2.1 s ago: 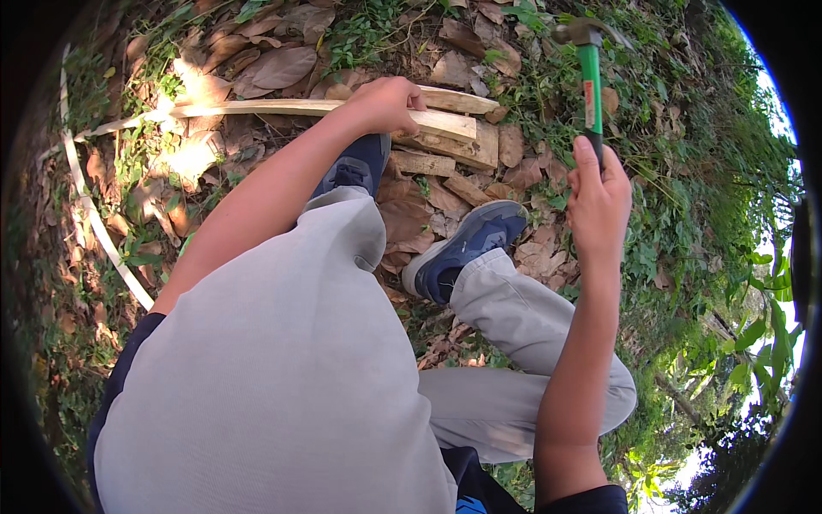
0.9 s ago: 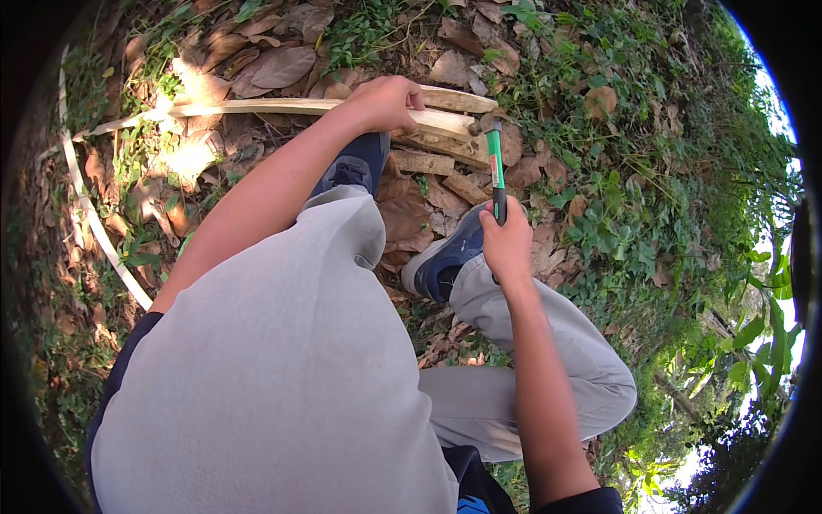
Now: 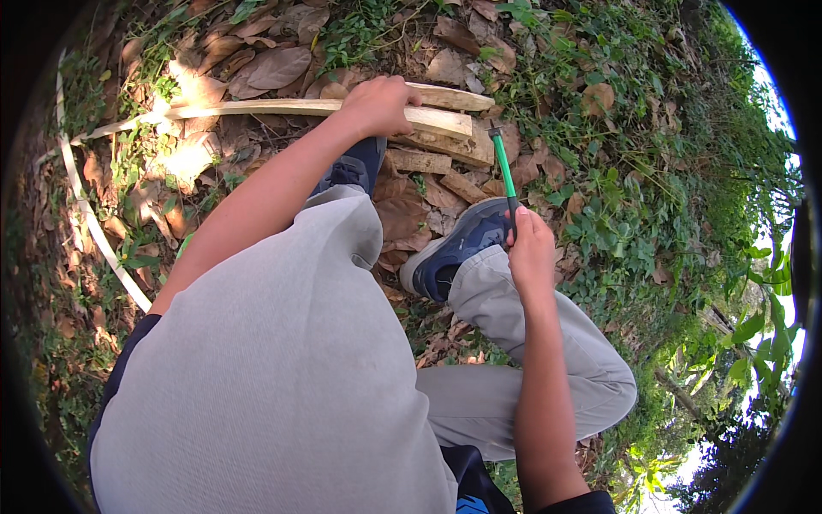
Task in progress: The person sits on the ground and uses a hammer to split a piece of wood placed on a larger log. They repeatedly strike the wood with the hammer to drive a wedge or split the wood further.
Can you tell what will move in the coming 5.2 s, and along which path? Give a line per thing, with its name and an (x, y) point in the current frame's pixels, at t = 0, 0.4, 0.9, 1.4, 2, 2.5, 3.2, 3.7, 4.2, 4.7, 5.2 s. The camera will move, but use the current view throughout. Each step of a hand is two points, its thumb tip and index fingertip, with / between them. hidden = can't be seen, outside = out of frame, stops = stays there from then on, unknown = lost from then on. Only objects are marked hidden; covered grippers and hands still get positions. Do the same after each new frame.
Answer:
green-handled claw hammer: (505, 172) (514, 156) (488, 117) (501, 116) (487, 145) (486, 151) (482, 155) (588, 130) (626, 85) (516, 124) (486, 154)
left hand: (403, 125)/(413, 102) (406, 126)/(414, 103) (418, 129)/(414, 104) stops
right hand: (522, 206)/(507, 220) (522, 193)/(525, 197) (517, 158)/(528, 149) (509, 157)/(521, 155) (495, 185)/(500, 191) (489, 190)/(499, 192) (477, 200)/(488, 196) (537, 170)/(543, 157) (599, 145)/(571, 145) (527, 174)/(509, 199) (488, 191)/(487, 212)

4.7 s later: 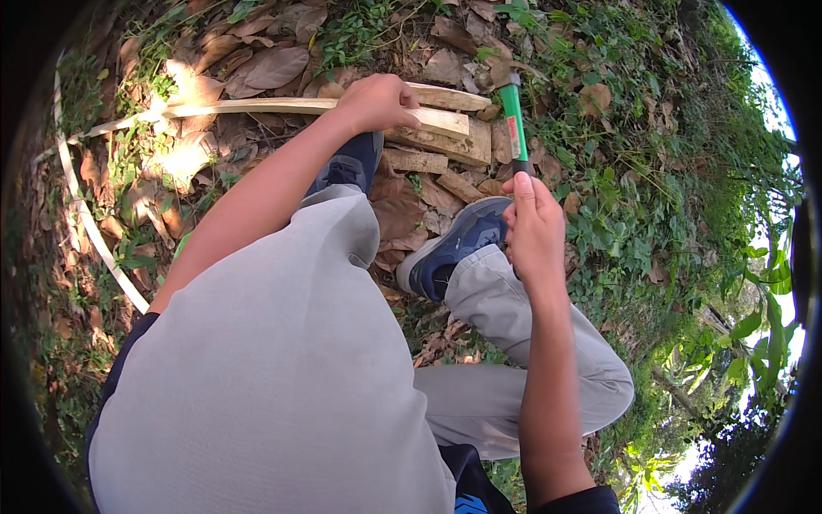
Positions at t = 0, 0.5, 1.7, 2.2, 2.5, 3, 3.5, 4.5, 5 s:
green-handled claw hammer: (515, 125) (484, 155) (505, 143) (598, 111) (487, 155) (530, 126) (582, 91) (490, 159) (488, 156)
right hand: (526, 175)/(507, 199) (486, 191)/(485, 212) (505, 185)/(502, 199) (565, 161)/(541, 175) (483, 189)/(488, 206) (506, 174)/(514, 181) (547, 147)/(533, 163) (488, 189)/(489, 207) (488, 191)/(493, 206)

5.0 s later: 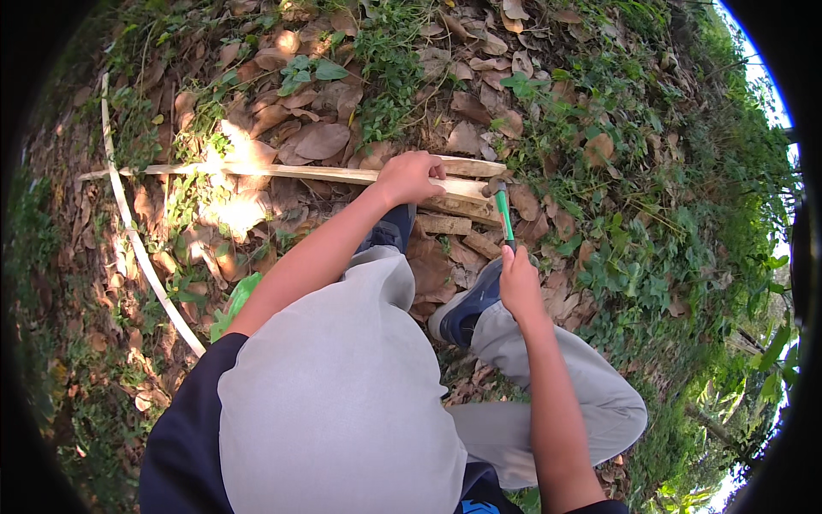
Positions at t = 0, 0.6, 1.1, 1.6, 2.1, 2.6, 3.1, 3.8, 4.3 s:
green-handled claw hammer: (505, 216) (511, 218) (512, 217) (519, 215) (512, 208) (570, 178) (594, 147) (608, 134) (532, 186)
right hand: (506, 248)/(511, 260) (512, 246)/(515, 259) (515, 247)/(516, 262) (526, 242)/(525, 262) (518, 239)/(521, 249) (545, 221)/(545, 227) (573, 195)/(570, 203) (590, 182)/(584, 195) (540, 219)/(537, 244)

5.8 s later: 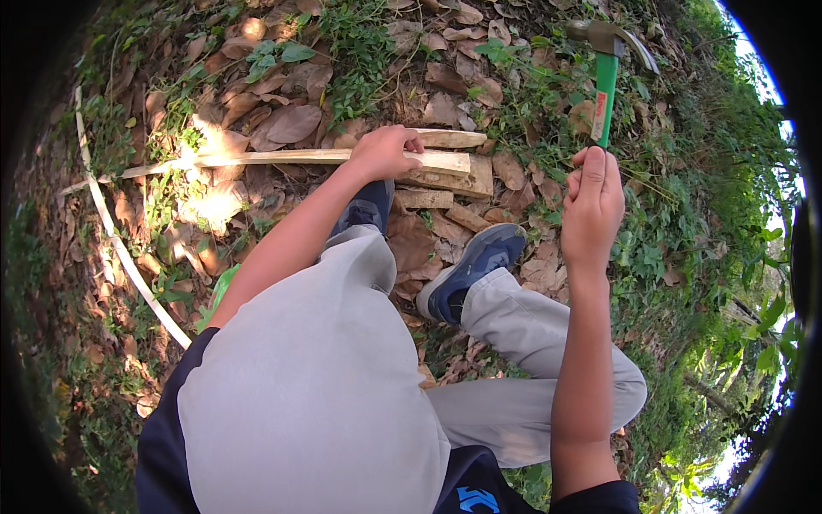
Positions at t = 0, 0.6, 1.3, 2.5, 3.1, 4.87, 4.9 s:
green-handled claw hammer: (602, 103) (563, 114) (580, 126) (483, 167) (495, 172) (621, 121) (584, 136)
right hand: (582, 153)/(565, 173) (562, 159)/(552, 186) (579, 169)/(558, 183) (508, 189)/(512, 208) (516, 189)/(524, 208) (594, 150)/(582, 173) (558, 174)/(554, 193)

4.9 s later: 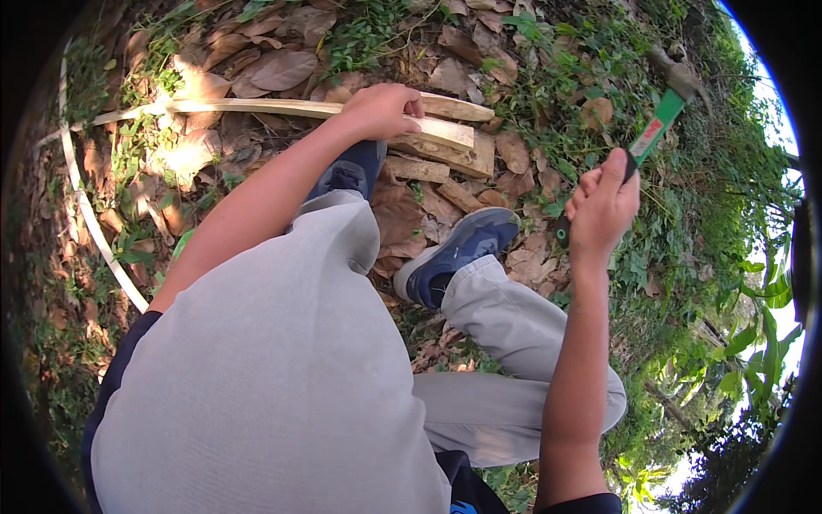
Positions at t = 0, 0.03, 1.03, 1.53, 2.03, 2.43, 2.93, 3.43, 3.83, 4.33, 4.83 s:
green-handled claw hammer: (654, 128) (609, 134) (611, 83) (484, 170) (653, 245) (629, 305) (594, 270) (557, 238) (529, 215) (499, 156) (463, 98)
left hand: (418, 130)/(415, 115) (420, 131)/(418, 116) (419, 130)/(417, 115) (419, 129)/(417, 115) (403, 118)/(400, 108) (326, 60)/(323, 58) (401, 32)/(403, 26) (459, 94)/(465, 94) (516, 172)/(527, 140) (495, 220)/(484, 203) (444, 116)/(430, 97)
right hand: (620, 150)/(601, 171) (575, 167)/(565, 186) (595, 130)/(578, 158) (475, 203)/(481, 218) (655, 302)/(656, 310) (614, 350)/(617, 338) (577, 229)/(589, 204) (579, 215)/(584, 193) (547, 222)/(550, 199) (683, 399)/(677, 370) outside

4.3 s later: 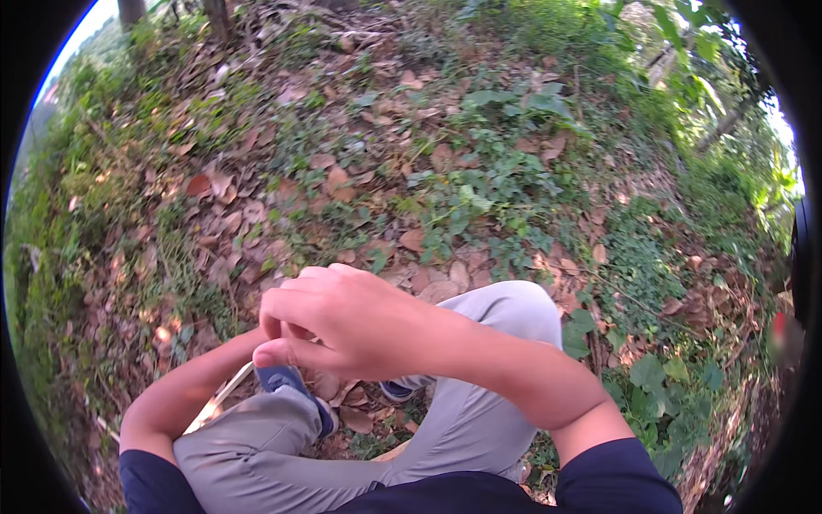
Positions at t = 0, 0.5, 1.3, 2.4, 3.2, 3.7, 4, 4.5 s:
green-handled claw hammer: (313, 308) (280, 306) (352, 314) (358, 311) (359, 296) (369, 304) (381, 286) (380, 293)
long wooden stick with attached block: (225, 393) (225, 393) (225, 393) (256, 363) (216, 336) (147, 352) (166, 361) (234, 376)
left hand: (333, 336)/(328, 334) (281, 324)/(272, 322) (237, 308)/(234, 299) (253, 388)/(243, 379) (207, 375)/(201, 368) (166, 374)/(159, 365) (183, 378)/(179, 365) (238, 391)/(238, 383)
right hand: (284, 346)/(305, 327) (323, 462)/(338, 432) (399, 315)/(396, 306) (411, 306)/(409, 303) (416, 294)/(416, 289) (426, 299)/(427, 289) (436, 285)/(436, 274) (435, 291)/(436, 280)

